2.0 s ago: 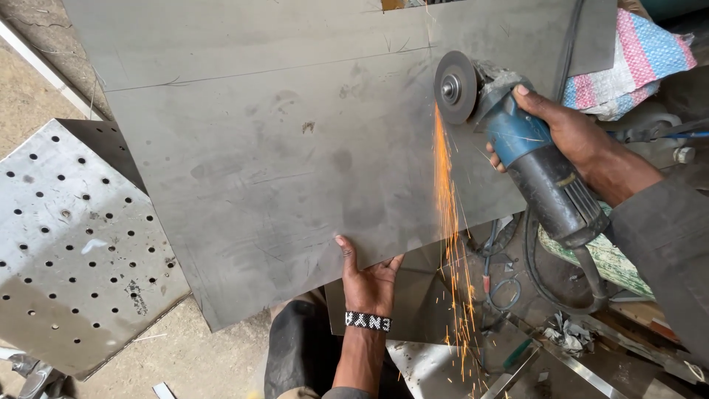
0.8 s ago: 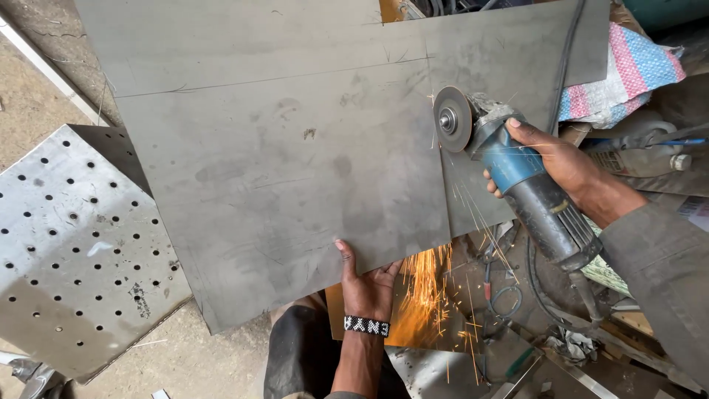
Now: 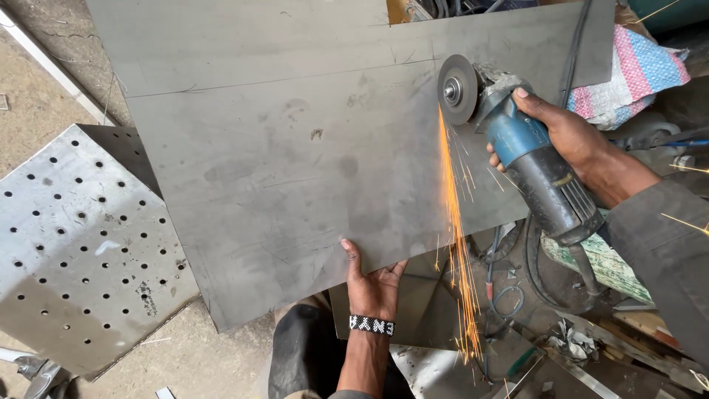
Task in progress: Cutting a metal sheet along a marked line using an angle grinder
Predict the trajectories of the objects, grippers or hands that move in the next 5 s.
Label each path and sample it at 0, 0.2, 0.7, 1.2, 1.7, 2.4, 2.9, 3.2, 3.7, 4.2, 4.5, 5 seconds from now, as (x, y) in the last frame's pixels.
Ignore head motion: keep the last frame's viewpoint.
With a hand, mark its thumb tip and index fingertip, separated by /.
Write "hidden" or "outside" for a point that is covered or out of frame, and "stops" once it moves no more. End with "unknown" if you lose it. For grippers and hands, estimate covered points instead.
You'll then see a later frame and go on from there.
blue and black angle grinder: (531, 156) (529, 151) (529, 168) (530, 165) (527, 163) (527, 144) (527, 138) (526, 133) (525, 127) (524, 159) (524, 148) (526, 143)
right hand: (520, 92)/(492, 131) (520, 90)/(491, 120) (520, 106)/(492, 138) (523, 102)/(491, 132) (519, 102)/(489, 135) (521, 83)/(490, 111) (521, 74)/(491, 109) (520, 68)/(488, 107) (521, 64)/(486, 97) (515, 96)/(490, 134) (517, 85)/(489, 124) (518, 81)/(490, 119)

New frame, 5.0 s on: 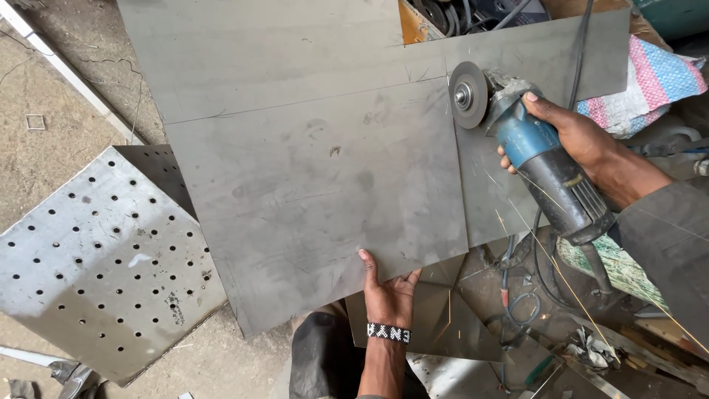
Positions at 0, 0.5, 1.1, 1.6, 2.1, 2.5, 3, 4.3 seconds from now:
blue and black angle grinder: (538, 156) (537, 153) (535, 150) (537, 148) (528, 161) (528, 152) (528, 138) (526, 136)
left hand: (359, 253)/(384, 238) (359, 253)/(385, 240) (358, 253)/(383, 238) (357, 258)/(380, 241) (344, 264)/(371, 247) stops
right hand: (529, 97)/(502, 132) (527, 95)/(499, 133) (526, 91)/(497, 121) (526, 90)/(498, 133) (521, 103)/(492, 141) (521, 93)/(494, 133) (522, 76)/(493, 118) (518, 73)/(488, 118)

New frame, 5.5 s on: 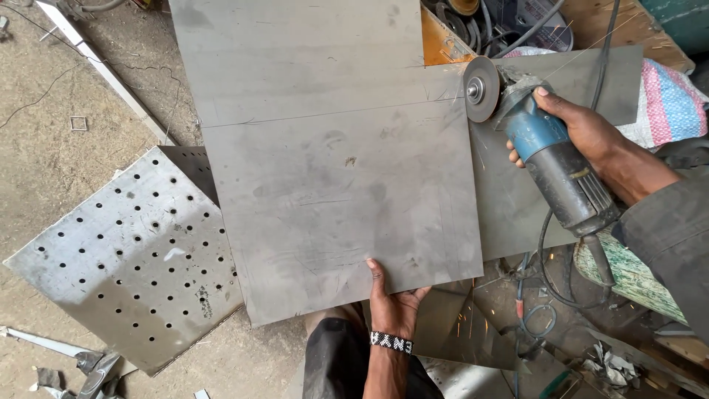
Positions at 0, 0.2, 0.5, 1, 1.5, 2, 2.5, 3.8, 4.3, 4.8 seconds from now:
blue and black angle grinder: (547, 150) (550, 144) (547, 147) (550, 143) (553, 130) (547, 143) (546, 143) (660, 235) (680, 270) outside
large grey metal sheet: (333, 143) (334, 143) (334, 143) (334, 144) (334, 144) (334, 145) (334, 145) (264, 166) (285, 189) (380, 185)
left hand: (367, 261)/(393, 246) (367, 262)/(393, 246) (368, 262)/(394, 246) (366, 262)/(394, 247) (366, 263)/(393, 247) (365, 262)/(392, 247) (364, 262)/(393, 248) (315, 341)/(310, 336) (296, 370)/(294, 359) (303, 292)/(300, 277)
right hand: (541, 88)/(514, 134) (543, 84)/(514, 128) (541, 87)/(515, 130) (542, 82)/(515, 127) (548, 67)/(518, 113) (540, 82)/(514, 125) (540, 81)/(512, 124) (679, 162)/(598, 188) (698, 204)/(622, 231) outside/(655, 244)

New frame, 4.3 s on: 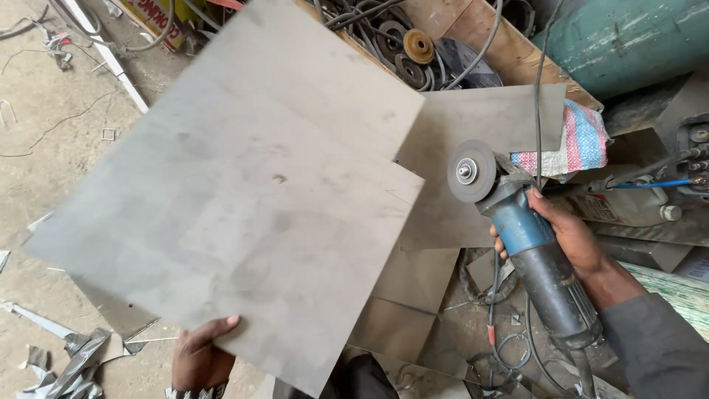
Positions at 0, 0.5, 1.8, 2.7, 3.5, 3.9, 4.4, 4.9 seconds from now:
blue and black angle grinder: (530, 245) (565, 263) (496, 290) (491, 280) (498, 291) (496, 289) (491, 279) (487, 273)
large grey metal sheet: (249, 183) (327, 186) (325, 168) stops
left hand: (241, 335)/(239, 322) (252, 264)/(253, 254) (266, 234)/(263, 232) (265, 234)/(265, 232) (268, 234)/(267, 234) (267, 234)/(266, 233) (257, 233)/(251, 255) (256, 232)/(253, 253)
right hand: (533, 191)/(494, 218) (572, 212)/(527, 232) (476, 246)/(472, 267) (469, 239)/(462, 255) (475, 250)/(467, 261) (474, 247)/(470, 262) (468, 238)/(463, 257) (465, 233)/(458, 247)

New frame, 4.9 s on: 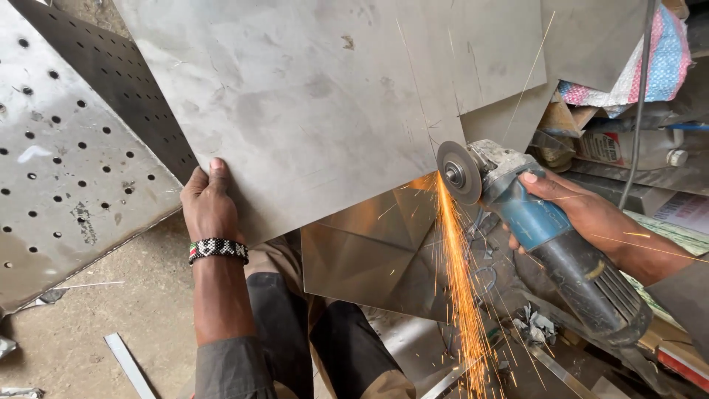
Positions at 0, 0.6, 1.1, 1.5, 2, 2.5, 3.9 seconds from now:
blue and black angle grinder: (548, 235) (547, 232) (542, 219) (538, 213) (544, 229) (545, 240) (536, 207)
left hand: (213, 160)/(210, 193) (217, 161)/(212, 194) (217, 161)/(227, 180) (217, 162)/(222, 187) (218, 163)/(226, 185) (220, 162)/(232, 183) (216, 162)/(224, 189)
right hand: (526, 180)/(505, 196) (523, 177)/(503, 193) (518, 163)/(501, 186) (514, 157)/(499, 179) (521, 172)/(500, 190) (521, 183)/(500, 198) (512, 148)/(493, 170)

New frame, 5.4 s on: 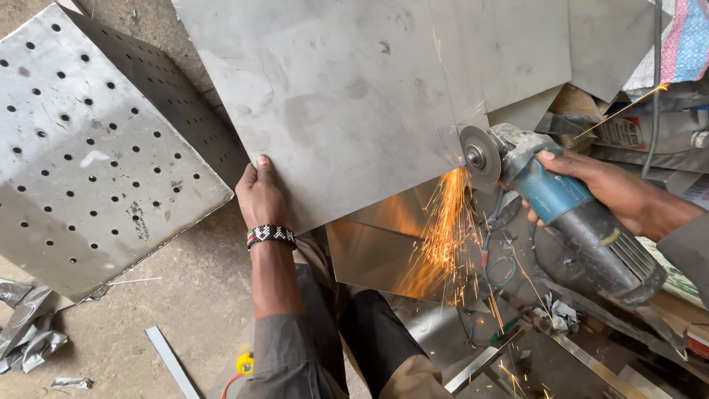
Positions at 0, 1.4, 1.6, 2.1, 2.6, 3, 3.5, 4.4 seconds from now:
blue and black angle grinder: (565, 205) (567, 188) (565, 184) (561, 175) (560, 168) (565, 190) (565, 187) (561, 179)
right hand: (542, 157)/(524, 177) (545, 136)/(526, 151) (543, 131)/(525, 155) (543, 119)/(520, 148) (544, 112)/(519, 144) (547, 137)/(519, 159) (545, 139)/(524, 153) (539, 129)/(522, 151)

